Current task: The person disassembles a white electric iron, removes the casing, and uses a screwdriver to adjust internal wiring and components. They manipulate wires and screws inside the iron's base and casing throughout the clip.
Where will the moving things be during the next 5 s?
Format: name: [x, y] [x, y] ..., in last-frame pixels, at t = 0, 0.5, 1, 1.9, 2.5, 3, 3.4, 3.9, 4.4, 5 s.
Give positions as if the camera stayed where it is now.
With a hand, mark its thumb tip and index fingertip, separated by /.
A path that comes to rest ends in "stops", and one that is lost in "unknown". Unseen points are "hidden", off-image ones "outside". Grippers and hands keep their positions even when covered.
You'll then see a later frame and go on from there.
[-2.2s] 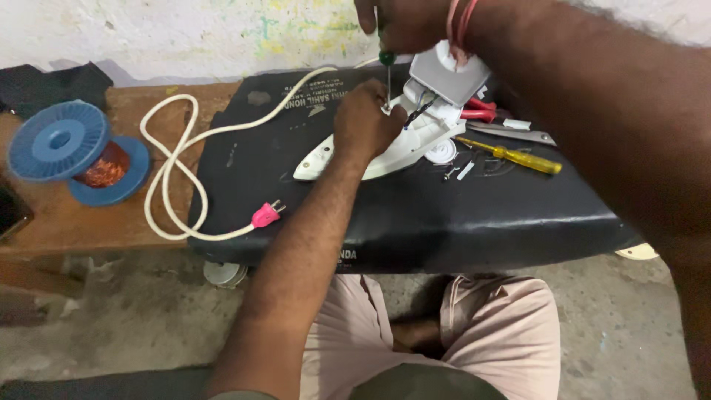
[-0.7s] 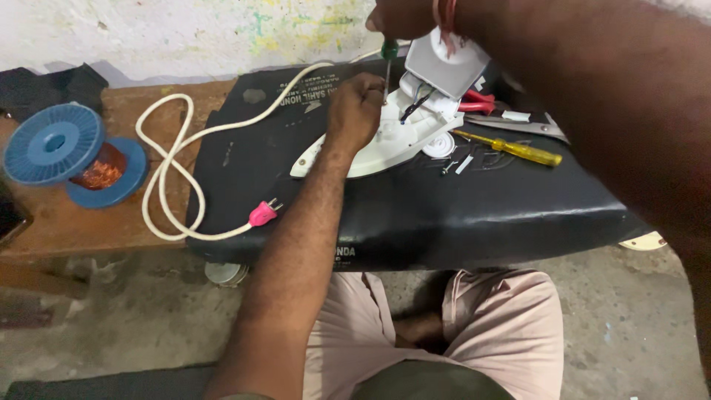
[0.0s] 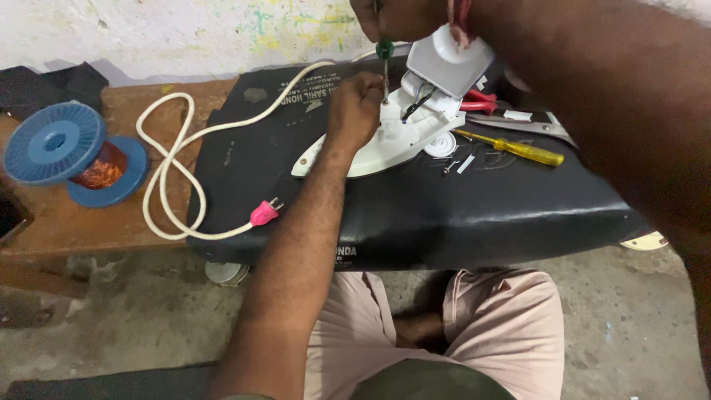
white electric iron: [402, 128] [402, 127] [400, 125] [403, 116] [400, 115] [401, 114] [400, 114] [401, 115] [398, 125] [408, 124]
green-handled screwdriver: [384, 49] [386, 49] [385, 48] [391, 52] [390, 53] [395, 52] [390, 57] [396, 59] [476, 118] [458, 127]
left hand: [375, 88]/[382, 79] [376, 86]/[382, 81] [373, 88]/[382, 80] [426, 166]/[419, 158] [432, 168]/[421, 166] [432, 169]/[420, 168] [433, 167]/[421, 165] [432, 167]/[423, 162] [369, 92]/[369, 82] [387, 109]/[394, 102]
right hand: [376, 42]/[372, 19] [379, 46]/[375, 24] [382, 47]/[378, 27] [381, 42]/[377, 24] [392, 31]/[381, 28] [402, 38]/[390, 31] [397, 46]/[390, 48] [412, 40]/[400, 48] [490, 135]/[509, 124] [461, 154]/[483, 146]

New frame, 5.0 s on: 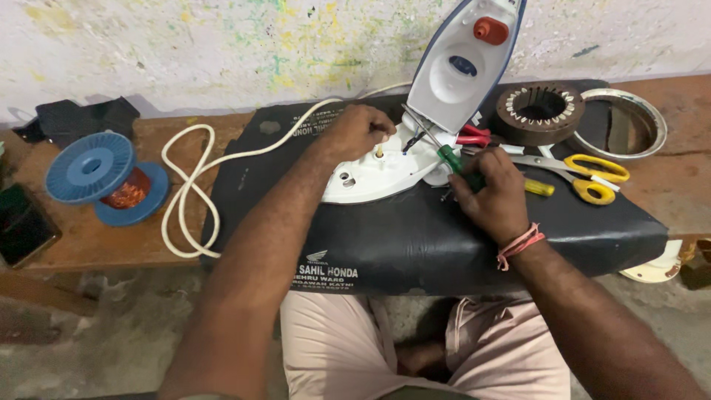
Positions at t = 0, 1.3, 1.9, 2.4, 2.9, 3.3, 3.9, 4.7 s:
green-handled screwdriver: [448, 154] [445, 155] [444, 156] [443, 156] [445, 156] [445, 155] [445, 155] [460, 144]
left hand: [384, 137]/[391, 131] [392, 143]/[391, 134] [395, 144]/[390, 135] [396, 145]/[390, 134] [395, 146]/[389, 135] [397, 145]/[381, 138] [394, 135]/[388, 131] [442, 193]/[453, 191]
right hand: [452, 179]/[471, 171] [451, 180]/[469, 171] [451, 181]/[471, 173] [451, 180]/[471, 170] [452, 179]/[472, 170] [453, 179]/[471, 168] [452, 178]/[472, 167] [477, 159]/[481, 151]

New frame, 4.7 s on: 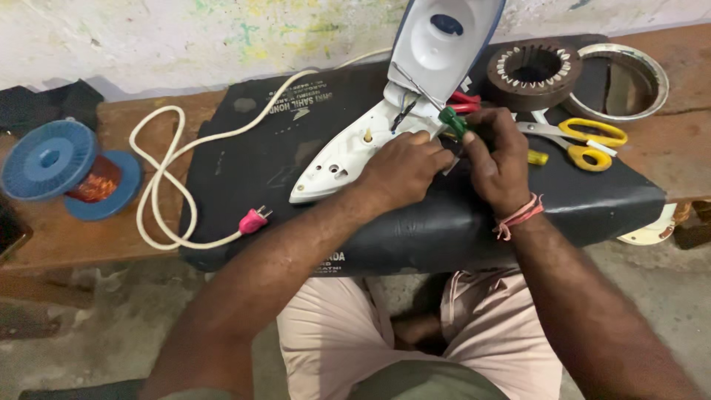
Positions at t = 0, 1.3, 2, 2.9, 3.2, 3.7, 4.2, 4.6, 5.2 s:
white electric iron: [388, 127] [388, 117] [386, 100] [363, 164] [360, 167] [359, 167] [354, 172] [392, 100] [363, 165]
green-handled screwdriver: [449, 117] [451, 116] [461, 111] [343, 148] [335, 151] [331, 141] [317, 153] [327, 148] [329, 144]
small metal screw: [301, 189] [301, 189] [301, 189] [343, 188] stops
left hand: [431, 171]/[443, 168] [390, 161]/[358, 76] [405, 118]/[360, 74] [343, 199]/[344, 176] [343, 199]/[345, 178] [345, 198]/[346, 178] [359, 201]/[349, 149] [361, 199]/[351, 165] [361, 195]/[350, 154]
right hand: [468, 132]/[472, 124] [474, 134]/[475, 125] [486, 128]/[490, 120] [343, 136]/[328, 102] [333, 140]/[317, 103] [315, 141]/[328, 101] [288, 87]/[279, 121] [312, 87]/[309, 123] [310, 62]/[312, 110]

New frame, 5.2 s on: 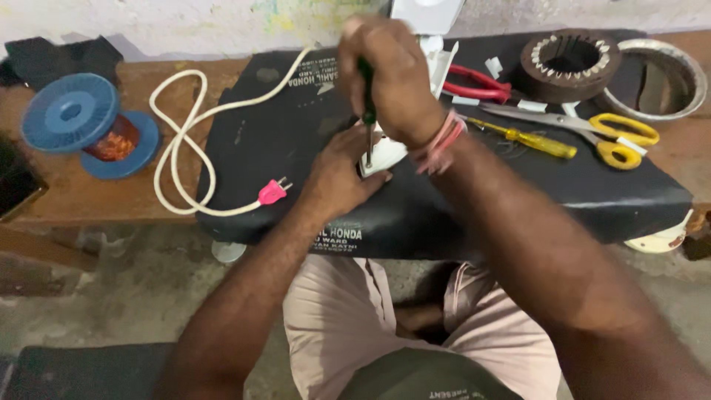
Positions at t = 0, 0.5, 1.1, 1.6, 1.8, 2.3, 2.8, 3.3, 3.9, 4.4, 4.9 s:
green-handled screwdriver: [369, 114] [365, 120] [372, 117] [372, 118] [378, 126] [377, 126] [366, 119] [370, 118] [364, 120] [369, 121] [370, 124]
left hand: [385, 175]/[378, 133] [384, 178]/[376, 139] [372, 168]/[359, 161] [376, 163]/[365, 153] [376, 164]/[367, 158] [379, 160]/[373, 147] [379, 157]/[373, 148] [374, 152]/[372, 147] stops
right hand: [362, 25]/[354, 78] [316, 52]/[345, 109] [354, 15]/[342, 49] [354, 21]/[345, 48] [341, 43]/[345, 89] [328, 39]/[335, 90] [336, 15]/[325, 56] [349, 17]/[341, 35] [325, 31]/[328, 87] [327, 28]/[319, 87] [325, 36]/[324, 96]

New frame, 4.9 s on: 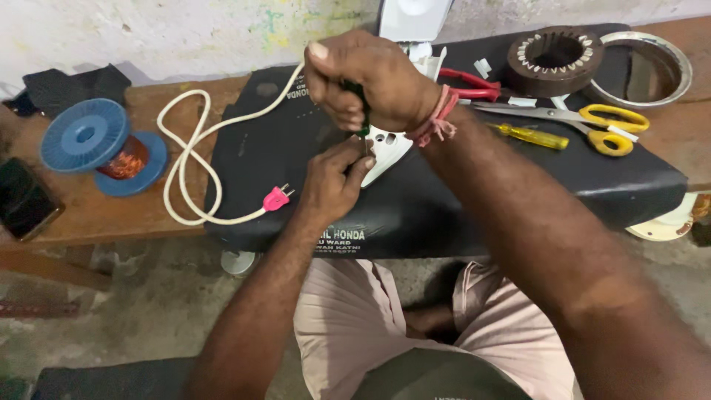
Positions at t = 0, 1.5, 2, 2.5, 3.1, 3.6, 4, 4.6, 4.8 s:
left hand: [370, 158]/[368, 148] [370, 172]/[365, 154] [371, 172]/[361, 155] [375, 176]/[365, 153] [372, 170]/[358, 160] [372, 171]/[358, 158] [371, 169]/[359, 156] stops
right hand: [317, 43]/[319, 99] [361, 117]/[336, 103] [366, 127]/[350, 104] [350, 137]/[334, 99] [363, 107]/[378, 82] [365, 104]/[366, 100] [368, 114]/[362, 106] [354, 136]/[334, 86] [369, 104]/[374, 94]

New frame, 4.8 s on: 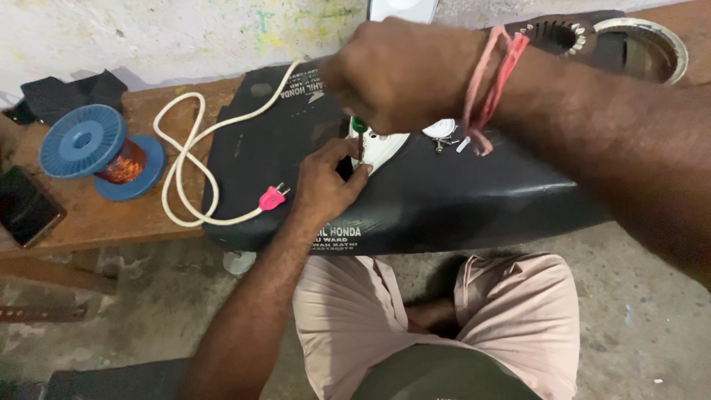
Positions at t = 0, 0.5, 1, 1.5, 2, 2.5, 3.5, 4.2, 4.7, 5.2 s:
white electric iron: [384, 140] [383, 147] [393, 94] stops
green-handled screwdriver: [359, 123] [364, 129] [524, 83] [510, 98] stops
small metal screw: [360, 162] hidden hidden hidden [360, 168] hidden hidden hidden hidden [441, 160]
left hand: [368, 166]/[358, 152] [365, 166]/[362, 153] [363, 166]/[365, 159] [370, 172]/[360, 159] [364, 173]/[361, 161] [359, 155]/[356, 153] [362, 157]/[351, 155] [357, 157]/[360, 150] [367, 148]/[365, 140] [429, 147]/[401, 101]
right hand: [361, 101]/[366, 91] [375, 119]/[371, 117] [538, 100]/[551, 97] [522, 119]/[530, 116] [516, 120]/[528, 118] stops

